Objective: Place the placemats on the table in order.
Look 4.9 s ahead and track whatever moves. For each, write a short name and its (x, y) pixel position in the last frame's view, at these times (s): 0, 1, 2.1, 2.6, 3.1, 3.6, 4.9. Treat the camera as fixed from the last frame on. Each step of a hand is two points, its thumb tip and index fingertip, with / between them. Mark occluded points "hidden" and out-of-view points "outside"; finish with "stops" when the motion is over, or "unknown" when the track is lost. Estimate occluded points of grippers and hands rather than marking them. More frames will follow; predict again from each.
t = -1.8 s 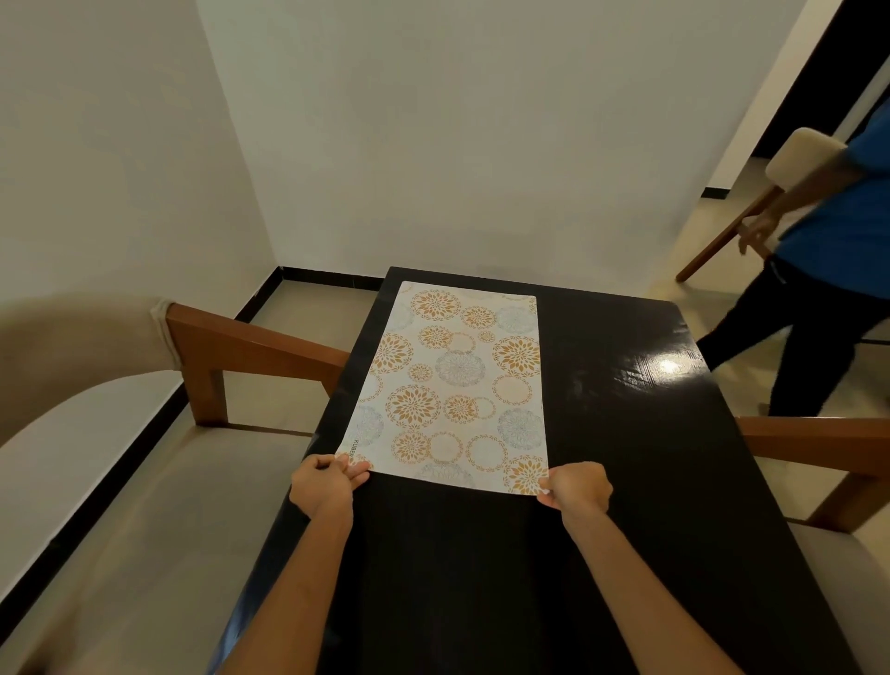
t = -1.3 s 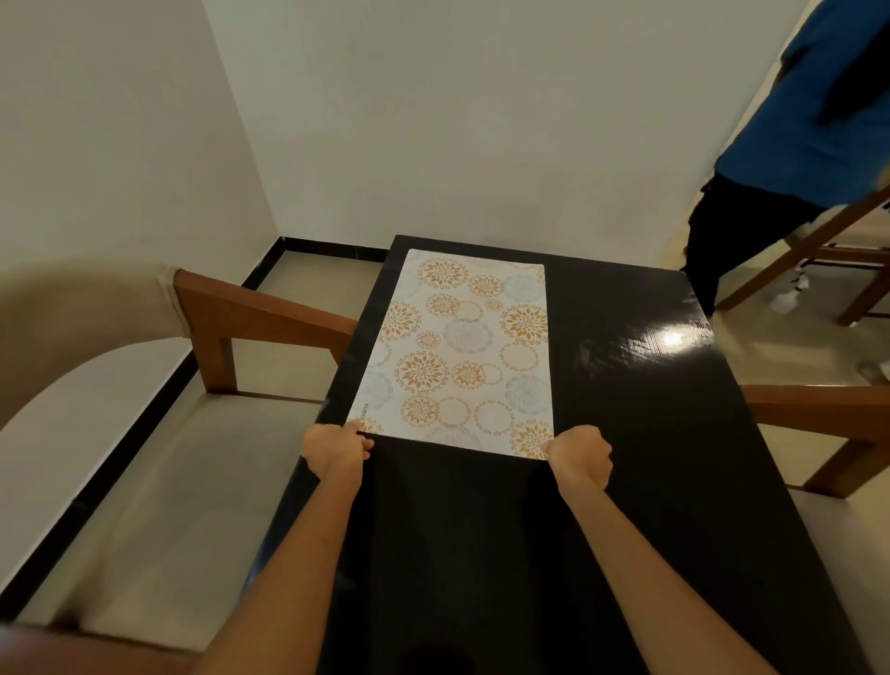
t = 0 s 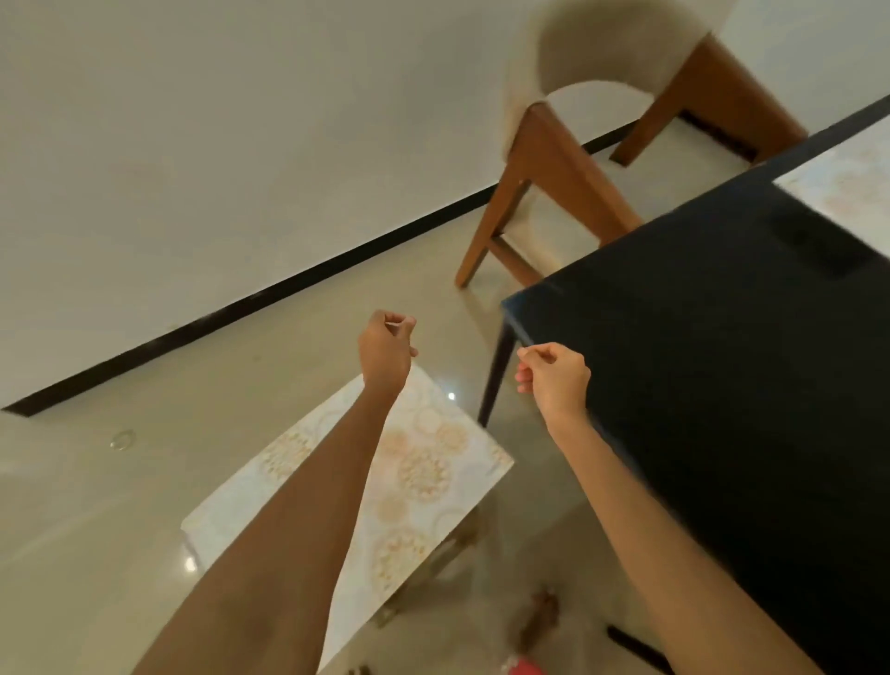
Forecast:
white placemat with gold circles: (369, 494) (325, 523) (519, 426) (740, 348) (739, 315) (732, 313) (725, 313)
left hand: (409, 317)/(405, 321) (328, 524)/(323, 488) (333, 398)/(342, 397) (556, 315)/(542, 305) (567, 297)/(566, 296) (560, 294)/(557, 300) (568, 294)/(572, 295)
right hand: (526, 354)/(522, 362) (384, 566)/(401, 582) (606, 510)/(611, 497) (835, 435)/(847, 429) (839, 372)/(844, 377) (841, 392)/(826, 391) (847, 389)/(838, 386)

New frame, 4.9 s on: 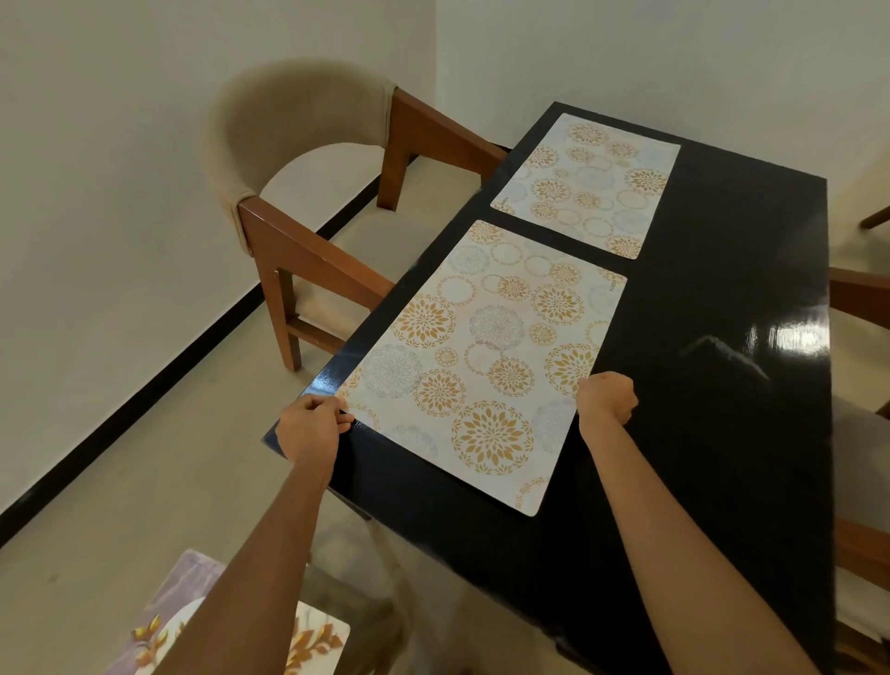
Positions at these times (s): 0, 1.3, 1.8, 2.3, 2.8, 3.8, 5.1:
purple floral placemat: (195, 633) (195, 633) (195, 633) outside outside outside (626, 476)
left hand: (329, 402)/(336, 399) (335, 395)/(320, 396) (134, 571)/(123, 562) outside outside outside (467, 459)/(467, 438)
right hand: (592, 385)/(585, 385) (508, 385)/(519, 384) (298, 545)/(308, 542) outside outside outside (719, 478)/(708, 466)

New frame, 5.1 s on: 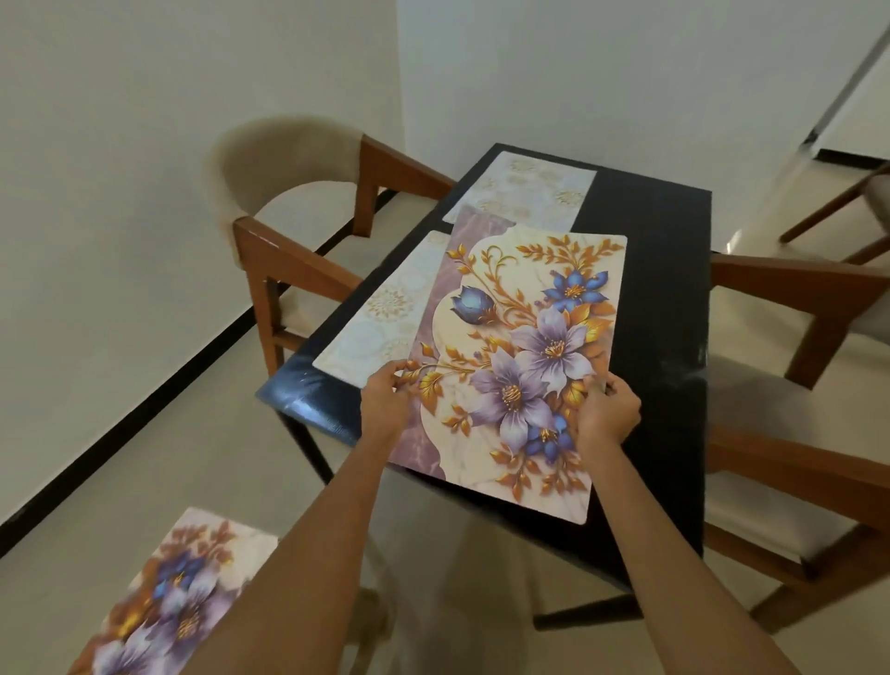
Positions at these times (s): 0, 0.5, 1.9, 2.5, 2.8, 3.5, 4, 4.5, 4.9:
purple floral placemat: (512, 355) (588, 279) (641, 239) (641, 241) (641, 241) (629, 233) stops
purple floral placemat: (174, 612) (174, 612) (174, 612) (174, 612) (174, 612) (174, 612) (174, 612) (174, 612) (260, 637)
left hand: (415, 382)/(415, 368) (518, 279)/(521, 269) (571, 252)/(570, 249) (569, 256)/(566, 251) (569, 256)/(560, 251) (521, 285)/(530, 279) (404, 364)/(406, 355) outside/(76, 667) outside
right hand: (595, 375)/(590, 371) (653, 320)/(648, 322) (687, 287)/(701, 289) (685, 285)/(698, 291) (687, 285)/(700, 291) (613, 299)/(613, 305) (469, 364)/(464, 378) (216, 657)/(218, 665) outside

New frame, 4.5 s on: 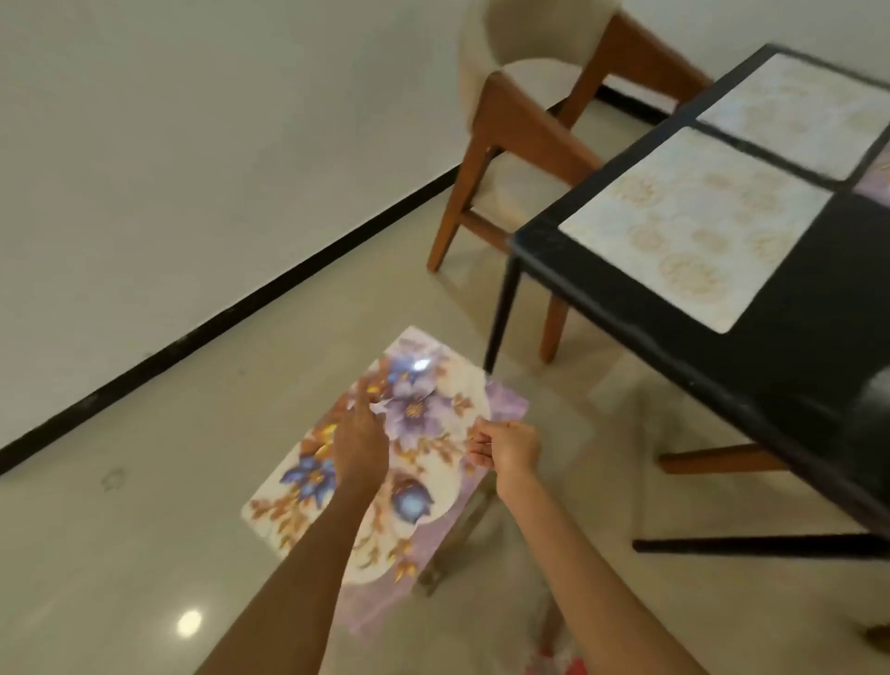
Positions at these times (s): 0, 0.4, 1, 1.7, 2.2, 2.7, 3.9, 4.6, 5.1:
purple floral placemat: (389, 466) (398, 461) (419, 457) (574, 418) (805, 392) (882, 351) outside outside outside
left hand: (371, 418)/(370, 396) (302, 500)/(269, 466) (291, 494)/(273, 468) (433, 430)/(441, 428) (682, 374)/(685, 379) (758, 327)/(746, 326) (765, 303)/(759, 308) (793, 330)/(800, 308) (778, 236)/(762, 185)
right hand: (474, 427)/(480, 432) (397, 521)/(445, 538) (457, 554)/(459, 534) (658, 526)/(653, 510) outside outside outside outside (864, 228)/(853, 228)

